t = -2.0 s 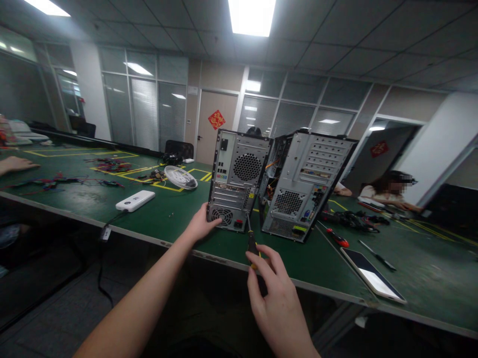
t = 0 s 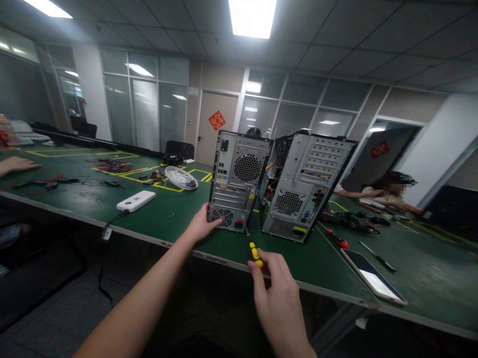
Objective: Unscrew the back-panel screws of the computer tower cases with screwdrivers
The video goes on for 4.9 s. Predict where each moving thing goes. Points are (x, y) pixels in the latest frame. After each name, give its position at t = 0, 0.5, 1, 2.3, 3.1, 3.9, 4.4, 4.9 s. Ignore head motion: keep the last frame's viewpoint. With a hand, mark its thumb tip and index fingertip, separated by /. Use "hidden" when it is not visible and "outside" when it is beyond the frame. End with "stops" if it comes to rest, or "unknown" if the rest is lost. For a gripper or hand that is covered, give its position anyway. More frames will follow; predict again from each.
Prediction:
yellow and black screwdriver: (252, 247) (250, 252) (248, 263) (262, 247) (261, 245) (260, 242) (254, 234) (254, 234)
right hand: (256, 261)/(251, 254) (261, 259)/(258, 257) (252, 274)/(248, 264) (263, 256)/(260, 240) (265, 256)/(260, 239) (264, 254)/(259, 238) (258, 252)/(252, 237) (255, 251)/(253, 236)

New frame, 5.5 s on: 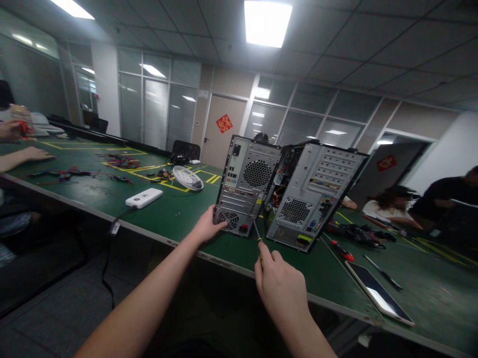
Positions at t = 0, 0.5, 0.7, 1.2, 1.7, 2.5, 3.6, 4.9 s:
yellow and black screwdriver: (260, 241) (261, 245) (260, 241) (259, 239) (259, 240) (264, 253) (279, 269) (269, 288)
left hand: (226, 223)/(219, 206) (226, 223)/(219, 206) (226, 223)/(219, 206) (226, 223)/(219, 207) (226, 223)/(219, 207) (226, 223)/(219, 207) (175, 213)/(174, 216) (224, 240)/(221, 238)
right hand: (263, 258)/(260, 243) (264, 258)/(261, 242) (264, 258)/(260, 242) (263, 257)/(259, 241) (259, 255)/(258, 241) (263, 258)/(262, 245) (278, 273)/(272, 259) (272, 295)/(257, 276)

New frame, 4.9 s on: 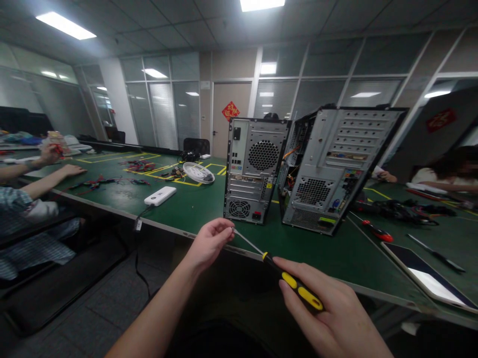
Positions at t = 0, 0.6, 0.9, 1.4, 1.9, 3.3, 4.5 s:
yellow and black screwdriver: (282, 273) (282, 273) (279, 271) (268, 268) (251, 260) (239, 257) (229, 251)
left hand: (234, 229)/(232, 227) (234, 231)/(233, 228) (234, 231)/(233, 228) (231, 228)/(231, 225) (231, 225)/(230, 220) (228, 218)/(228, 216) (230, 219)/(222, 211)
right hand: (287, 280)/(269, 262) (285, 279)/(270, 261) (282, 279)/(269, 260) (268, 276)/(256, 256) (252, 270)/(242, 251) (239, 270)/(234, 248) (224, 264)/(221, 243)

